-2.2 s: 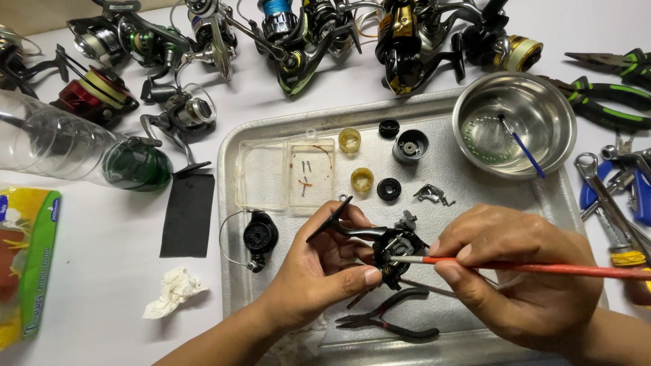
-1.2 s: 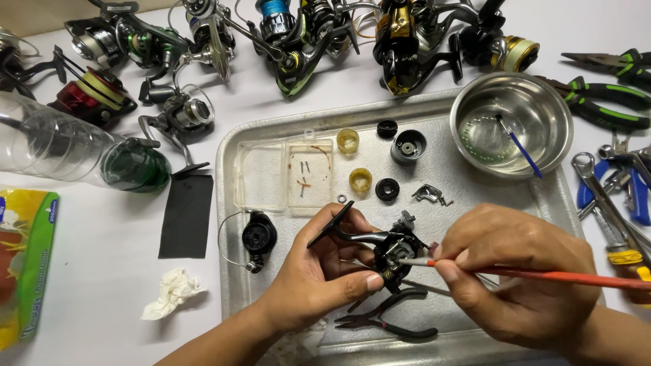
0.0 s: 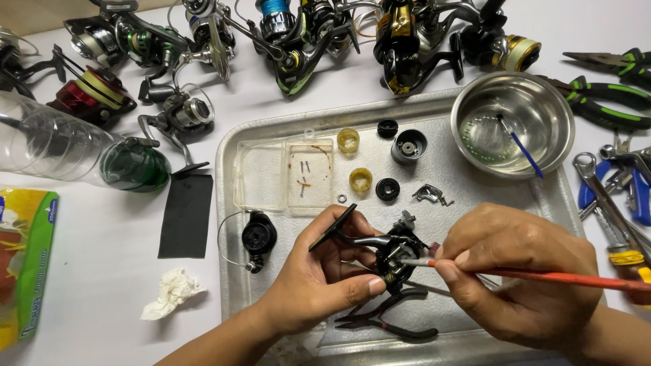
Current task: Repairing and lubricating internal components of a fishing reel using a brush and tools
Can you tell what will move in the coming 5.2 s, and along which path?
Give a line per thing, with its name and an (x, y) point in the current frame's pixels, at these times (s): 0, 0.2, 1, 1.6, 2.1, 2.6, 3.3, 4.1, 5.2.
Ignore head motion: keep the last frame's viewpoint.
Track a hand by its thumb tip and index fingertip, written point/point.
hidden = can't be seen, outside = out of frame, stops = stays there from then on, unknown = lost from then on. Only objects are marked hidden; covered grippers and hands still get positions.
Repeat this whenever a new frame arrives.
black open fishing reel body: (391, 257) (391, 258) (391, 257) (392, 259) (391, 258) (393, 262) (398, 272) stops
red-handled paintbrush: (532, 274) (529, 272) (544, 261) (543, 261) (535, 249) (528, 229) (531, 251) (538, 272) (541, 266)
left hand: (380, 284)/(363, 239) (380, 285)/(365, 239) (380, 285)/(363, 240) (383, 287)/(366, 243) (382, 285)/(364, 242) (384, 287)/(370, 241) (389, 298)/(378, 249) (387, 297)/(377, 248) (385, 301)/(377, 251)
right hand: (440, 265)/(462, 262) (432, 264)/(459, 263) (448, 250)/(472, 246) (451, 253)/(474, 252) (436, 251)/(455, 246) (452, 251)/(472, 228) (441, 260)/(443, 251) (457, 275)/(456, 270) (445, 278)/(450, 278)

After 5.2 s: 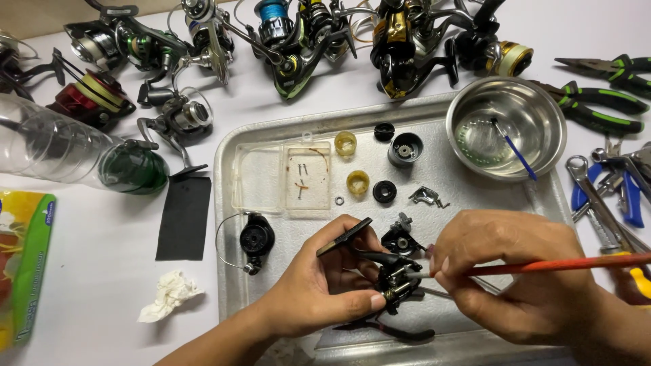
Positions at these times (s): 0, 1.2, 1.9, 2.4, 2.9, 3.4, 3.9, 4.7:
black open fishing reel body: (395, 273) (393, 269) (391, 266) (380, 250) (370, 246) (364, 240) (364, 241) (371, 252)
red-handled paintbrush: (534, 266) (531, 269) (529, 232) (540, 211) (539, 207) (540, 208) (534, 226) (480, 271)
left hand: (383, 302)/(375, 253) (382, 298)/(367, 250) (379, 294)/(373, 241) (363, 269)/(357, 229) (361, 264)/(347, 229) (357, 257)/(334, 226) (354, 252)/(339, 224) (373, 276)/(328, 274)
right hand: (441, 279)/(446, 279) (440, 280)/(444, 276) (452, 248)/(467, 235) (506, 218)/(528, 202) (499, 216)/(517, 203) (503, 214)/(525, 202) (513, 229)/(524, 210) (394, 291)/(420, 241)

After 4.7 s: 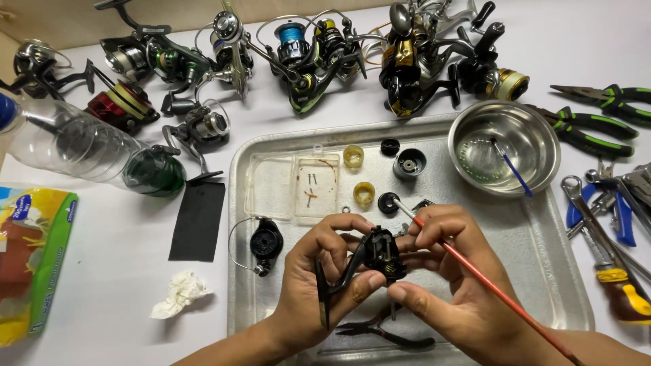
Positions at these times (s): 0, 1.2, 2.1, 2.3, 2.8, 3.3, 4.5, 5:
black open fishing reel body: (376, 254) (402, 280) (379, 278) (378, 275) (377, 272) (381, 281) (383, 284) (384, 286)
red-handled paintbrush: (476, 274) (510, 241) (522, 213) (520, 218) (494, 232) (488, 231) (501, 238) (500, 240)
left hand: (378, 276)/(336, 273) (372, 284)/(367, 250) (355, 267)/(392, 236) (351, 269)/(392, 241) (345, 271)/(382, 240) (353, 283)/(381, 250) stops
right hand: (397, 292)/(421, 246) (431, 291)/(459, 239) (505, 216)/(483, 215) (486, 214)/(466, 219) (431, 246)/(449, 235) (431, 245)/(462, 238) (434, 247)/(478, 240) (431, 247)/(478, 242)

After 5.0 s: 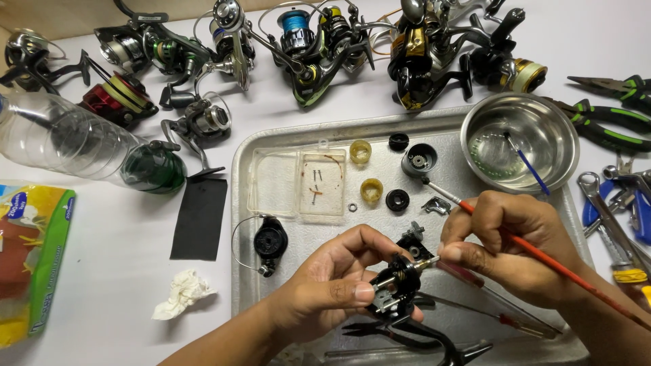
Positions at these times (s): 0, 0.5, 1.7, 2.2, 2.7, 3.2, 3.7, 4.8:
black open fishing reel body: (397, 293) (398, 296) (400, 299) (396, 283) (393, 275) (398, 280) (401, 282) (411, 302)
red-handled paintbrush: (524, 246) (512, 242) (511, 246) (589, 240) (517, 307) (489, 326) (484, 328) (565, 295)
left hand: (368, 292)/(395, 258) (368, 296)/(389, 260) (372, 302)/(391, 260) (368, 285)/(391, 246) (374, 275)/(381, 241) (382, 286)/(384, 245) (383, 288)/(386, 249) (387, 302)/(409, 260)
right hand: (447, 252)/(499, 247) (445, 253)/(486, 248) (444, 255)/(494, 249) (614, 256)/(540, 233) (460, 306)/(470, 293) (436, 315)/(448, 304) (435, 319)/(445, 307) (520, 297)/(525, 275)

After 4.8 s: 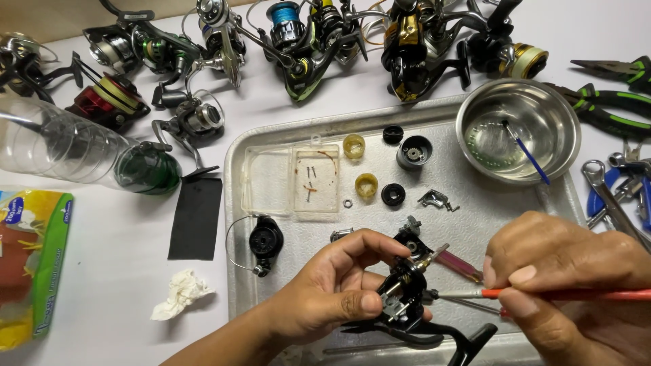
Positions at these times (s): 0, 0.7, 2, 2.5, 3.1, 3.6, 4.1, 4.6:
black open fishing reel body: (403, 302) (404, 301) (404, 299) (405, 297) (405, 299) (404, 300) (397, 292) (389, 280)
red-handled paintbrush: (559, 295) (544, 328) (515, 327) (528, 321) (525, 322) (533, 308) (550, 259) (522, 177)
left hand: (377, 303)/(401, 258) (381, 308)/(403, 260) (383, 310)/(398, 262) (382, 309)/(398, 262) (383, 311)/(400, 265) (383, 310)/(398, 263) (375, 295)/(397, 255) (367, 280)/(389, 243)
right hand: (513, 296)/(517, 273) (474, 308)/(496, 303) (434, 317)/(440, 304) (443, 315)/(455, 304) (443, 320)/(460, 311) (467, 311)/(477, 298) (533, 271)/(504, 244) (513, 251)/(500, 121)

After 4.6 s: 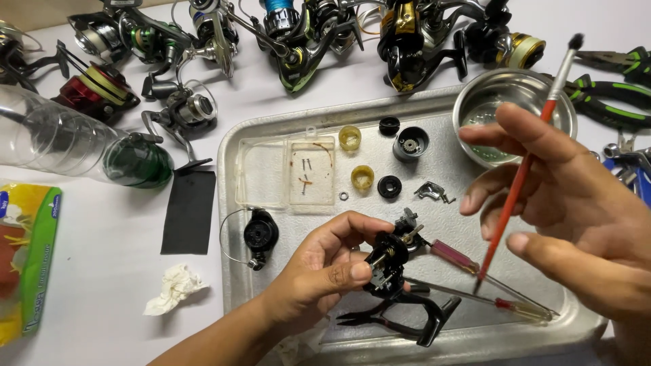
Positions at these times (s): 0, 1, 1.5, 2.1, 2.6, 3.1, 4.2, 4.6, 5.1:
black open fishing reel body: (388, 270) (356, 278) (359, 284) (353, 285) (372, 281) (393, 280) (405, 290) stops
red-handled paintbrush: (526, 163) (477, 222) (475, 225) (462, 225) (458, 219) stops
pink-handled screwdriver: (490, 280) (490, 280) (490, 280) (490, 280) (490, 280) (514, 274) (531, 232) (530, 256) (535, 280)
left hand: (366, 271)/(388, 233) (323, 280)/(360, 229) (329, 287)/(365, 234) (322, 287)/(361, 234) (342, 289)/(371, 236) (370, 291)/(380, 245) (381, 299)/(392, 255) (383, 303)/(394, 256) (383, 305)/(394, 259)
right hand: (513, 240)/(503, 107) (477, 234)/(469, 212) (474, 229)/(462, 211) (469, 231)/(457, 214) (490, 248)/(500, 241) (523, 282)/(526, 279) (453, 268)/(467, 250) (447, 283)/(464, 269) (447, 302)/(456, 281)

